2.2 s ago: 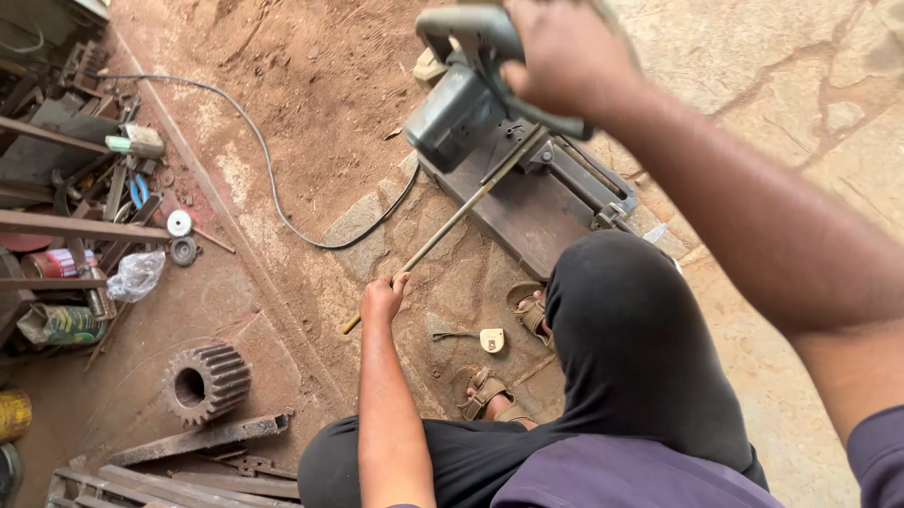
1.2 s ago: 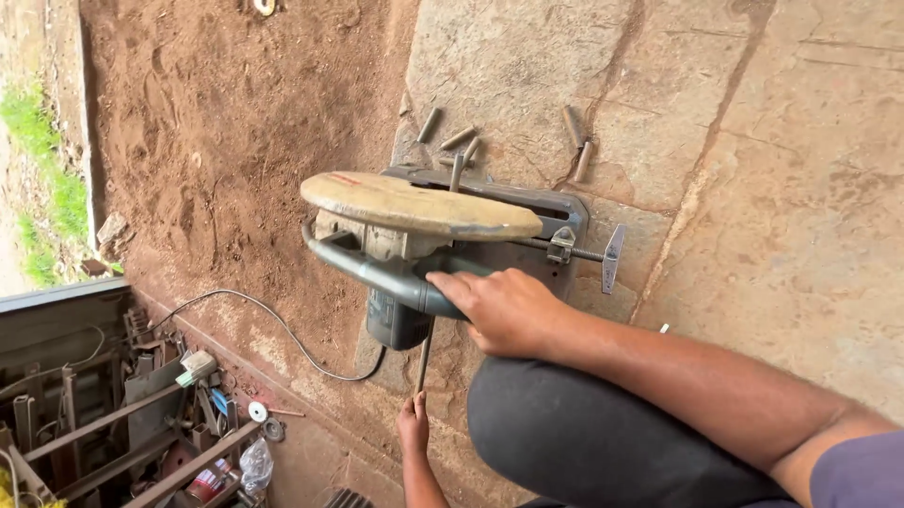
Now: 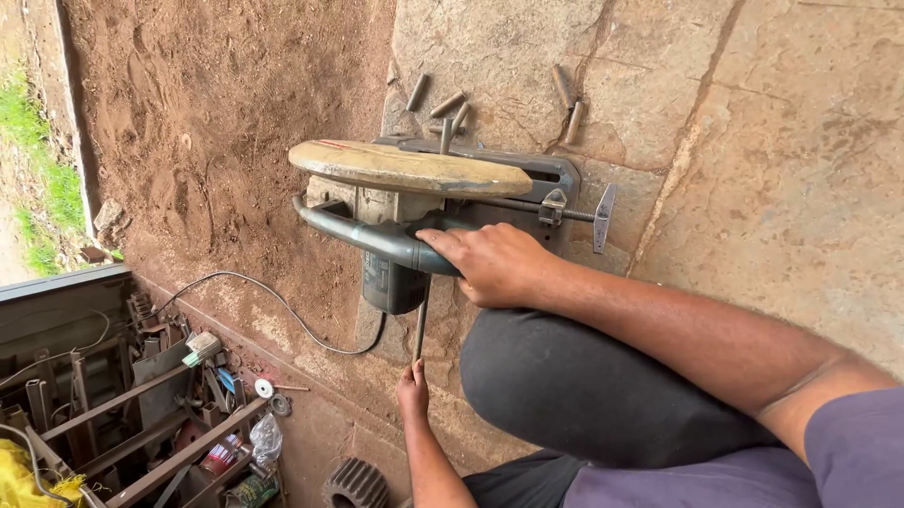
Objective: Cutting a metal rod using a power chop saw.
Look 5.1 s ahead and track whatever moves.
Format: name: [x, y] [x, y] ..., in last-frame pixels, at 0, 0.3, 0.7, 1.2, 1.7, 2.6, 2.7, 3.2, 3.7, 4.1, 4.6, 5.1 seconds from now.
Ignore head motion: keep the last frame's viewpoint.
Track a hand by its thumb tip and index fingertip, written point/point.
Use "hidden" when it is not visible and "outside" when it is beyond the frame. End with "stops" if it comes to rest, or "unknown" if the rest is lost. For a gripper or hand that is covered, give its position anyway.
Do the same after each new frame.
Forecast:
power chop saw: [407, 216] [406, 216] [404, 219] [395, 200] [379, 195] [372, 194] [365, 198] [360, 188] [358, 184] [359, 183] [354, 181] [307, 180]
long metal rod: [424, 308] [426, 306] [426, 309] [440, 272] [442, 248] [442, 253] [439, 256] [435, 256] [434, 255] [434, 251] [431, 248] [394, 226]
left hand: [419, 358]/[420, 372] [421, 356]/[425, 371] [423, 357]/[422, 366] [438, 327]/[437, 346] [440, 310]/[440, 322] [439, 317]/[442, 330] [438, 317]/[441, 331] [435, 316]/[437, 326] [435, 313]/[437, 326] [434, 311]/[436, 323] [433, 312]/[441, 322] [406, 307]/[412, 315]
right hand: [472, 275]/[424, 228] [472, 274]/[426, 231] [469, 275]/[430, 228] [480, 253]/[432, 202] [473, 236]/[428, 183] [466, 219]/[425, 170] [459, 220]/[416, 173] [455, 209]/[419, 161] [454, 207]/[420, 157] [457, 204]/[420, 152] [454, 203]/[417, 154] [412, 183]/[376, 139]

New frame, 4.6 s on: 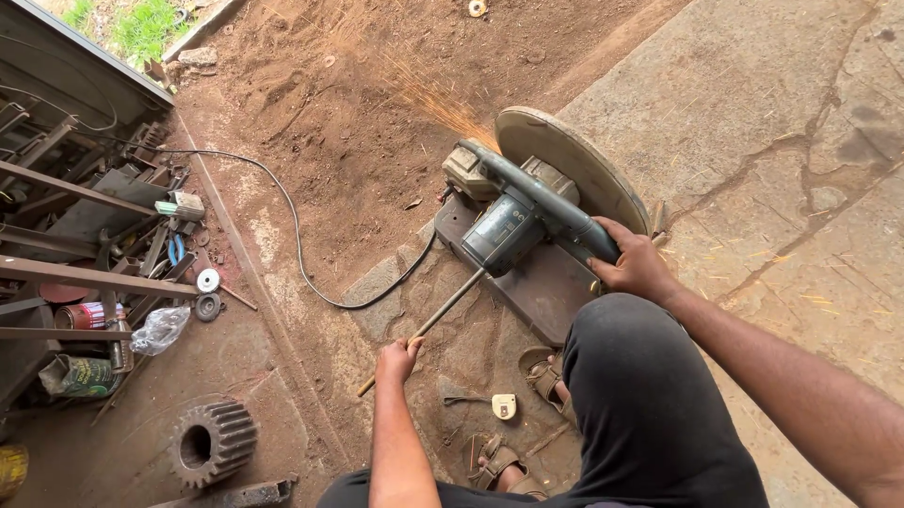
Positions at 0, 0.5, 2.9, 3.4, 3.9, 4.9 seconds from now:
power chop saw: [537, 199] [503, 173] hidden [527, 133] [514, 138] [463, 159]
long metal rod: [460, 292] [454, 254] [442, 232] [444, 236] [445, 233] [453, 261]
left hand: [421, 338]/[414, 353] [407, 317]/[396, 328] [393, 298]/[384, 305] [395, 300]/[387, 310] [397, 298]/[388, 307] [412, 308]/[396, 322]
right hand: [590, 263]/[591, 219] [571, 231]/[575, 191] unknown

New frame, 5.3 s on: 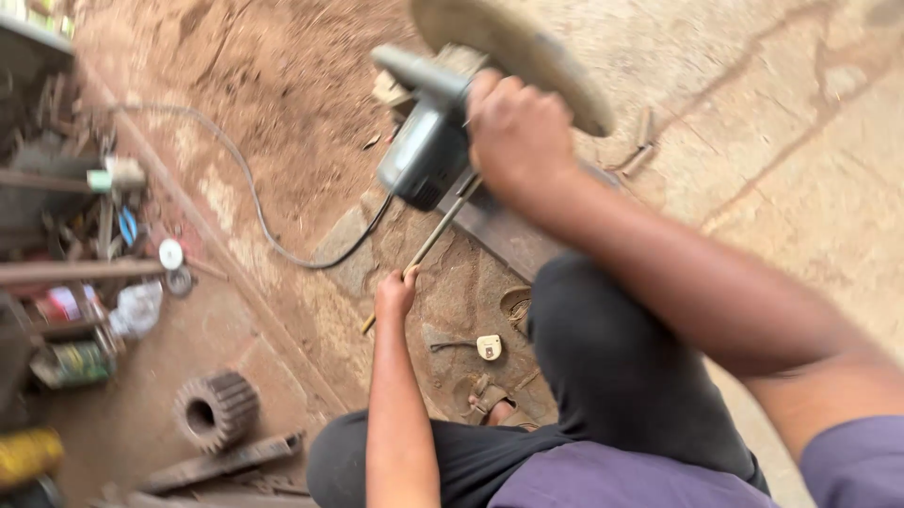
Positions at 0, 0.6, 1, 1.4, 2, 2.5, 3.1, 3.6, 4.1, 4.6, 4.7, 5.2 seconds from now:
power chop saw: [466, 113] [491, 83] [487, 87] [487, 80] [494, 88] [530, 134] [537, 151] stops
long metal rod: [445, 222] [437, 210] [434, 220] [428, 217] [445, 218] [426, 252] [423, 270] [429, 267] [427, 266] [429, 267] [430, 267] [444, 261]
left hand: [417, 266]/[406, 282] [389, 280]/[379, 274] [391, 285]/[376, 278] [385, 286]/[368, 285] [397, 284]/[383, 293] [408, 281]/[395, 294] [412, 286]/[400, 299] [415, 286]/[405, 303] [415, 286]/[403, 300] [419, 284]/[408, 298] [419, 285]/[408, 299] [431, 279]/[420, 294]
right hand: [487, 116]/[493, 96] [426, 64]/[438, 46] [421, 61]/[435, 41] [422, 54]/[439, 37] [443, 56]/[444, 37] [529, 172]/[531, 146] [559, 231]/[550, 182] [556, 234]/[549, 182] [558, 232]/[553, 183] [559, 237]/[553, 188] [558, 238]/[552, 187] [576, 224]/[569, 177]

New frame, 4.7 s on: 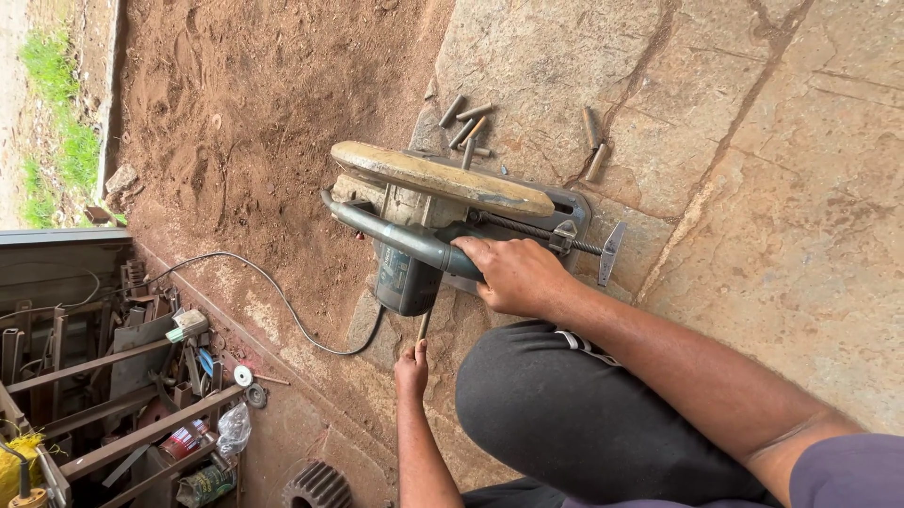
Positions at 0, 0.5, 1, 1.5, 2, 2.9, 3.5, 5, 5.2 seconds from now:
power chop saw: [424, 219] [414, 224] [386, 211] [378, 200] [371, 192] [372, 189] [374, 186] stops
long metal rod: [427, 315] [435, 307] [439, 275] [441, 264] [437, 249] [440, 243] [441, 242] stops
left hand: [421, 338]/[420, 351] [428, 331]/[428, 344] [433, 312]/[436, 323] [437, 303]/[439, 316] [433, 294]/[437, 303] [437, 290]/[441, 302] [439, 288]/[443, 300] stops
right hand: [485, 287]/[461, 240] [487, 277]/[463, 233] [473, 255]/[454, 203] [480, 239]/[459, 187] [469, 222]/[446, 172] [472, 216]/[446, 168] stops

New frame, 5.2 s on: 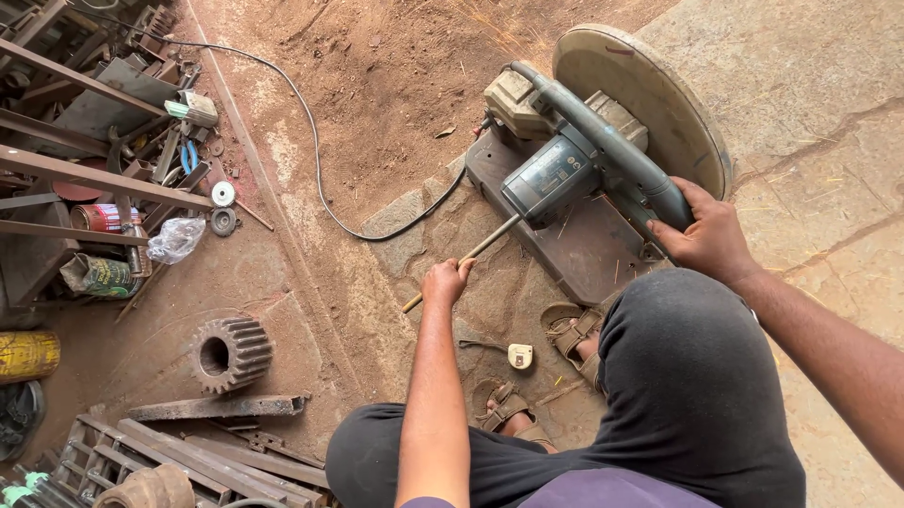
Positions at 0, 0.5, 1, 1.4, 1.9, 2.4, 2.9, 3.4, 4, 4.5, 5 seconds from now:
power chop saw: [589, 145] [591, 145] [589, 146] [589, 145] [588, 143] [595, 149] [574, 112] [570, 129] [603, 148] [608, 156] [602, 164]
long metal rod: [506, 227] [505, 226] [503, 227] [503, 226] [501, 225] [506, 223] [502, 237] [492, 236] [439, 258] stops
left hand: [474, 261]/[460, 273] [474, 261]/[459, 276] [472, 260]/[455, 276] [473, 259]/[457, 275] [471, 257]/[456, 273] [474, 255]/[459, 267] [472, 267]/[449, 272] [472, 256]/[453, 271] [448, 256]/[430, 263] [444, 257]/[430, 255] [446, 255]/[438, 250]
right hand: [651, 225]/[664, 181] [651, 227]/[665, 182] [652, 224]/[665, 181] [649, 223]/[663, 179] [647, 221]/[661, 179] [653, 229]/[668, 186] [591, 78]/[598, 60] [555, 105]/[546, 77] [605, 212]/[621, 184] [608, 234]/[617, 197] [601, 246]/[607, 193]

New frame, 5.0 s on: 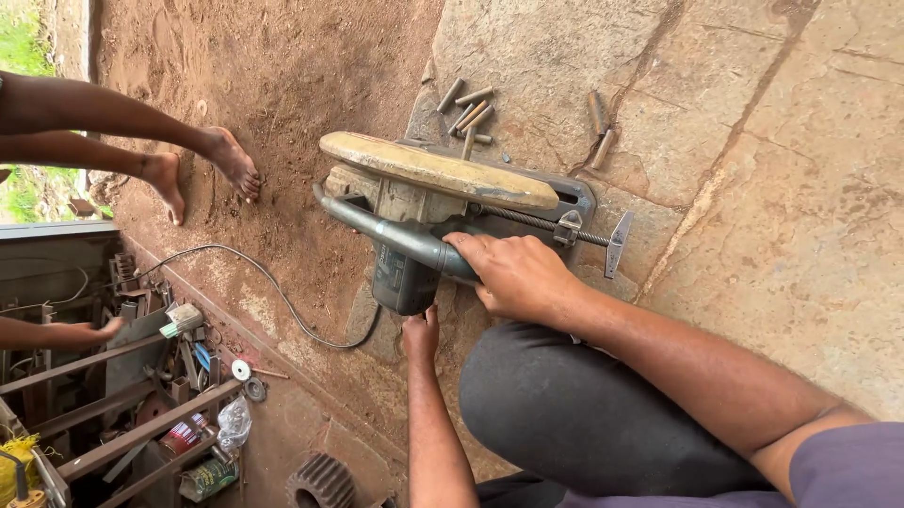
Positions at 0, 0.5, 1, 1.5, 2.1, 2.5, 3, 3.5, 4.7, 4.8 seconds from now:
power chop saw: [424, 214] [422, 205] [402, 212] [358, 205] [355, 216] [352, 217] [353, 214] [360, 207] [400, 211] [398, 210]
long metal rod: [431, 306] [428, 295] [430, 288] [425, 252] [427, 253] [428, 251] [429, 251] [433, 246] [452, 259] [454, 260]
left hand: [433, 303]/[428, 299] [433, 296]/[428, 298] [435, 284]/[432, 292] [429, 260]/[431, 273] [429, 267]/[431, 278] [431, 263]/[435, 276] [433, 263]/[436, 276] [437, 261]/[441, 274] [452, 269]/[456, 284] [453, 269]/[454, 283]
right hand: [484, 283]/[451, 233] [476, 276]/[452, 224] [482, 263]/[448, 217] [461, 226]/[427, 177] [454, 235]/[426, 189] [451, 233]/[421, 184] [455, 234]/[425, 188] [461, 232]/[431, 182] [493, 262]/[464, 208] [492, 263]/[462, 210]

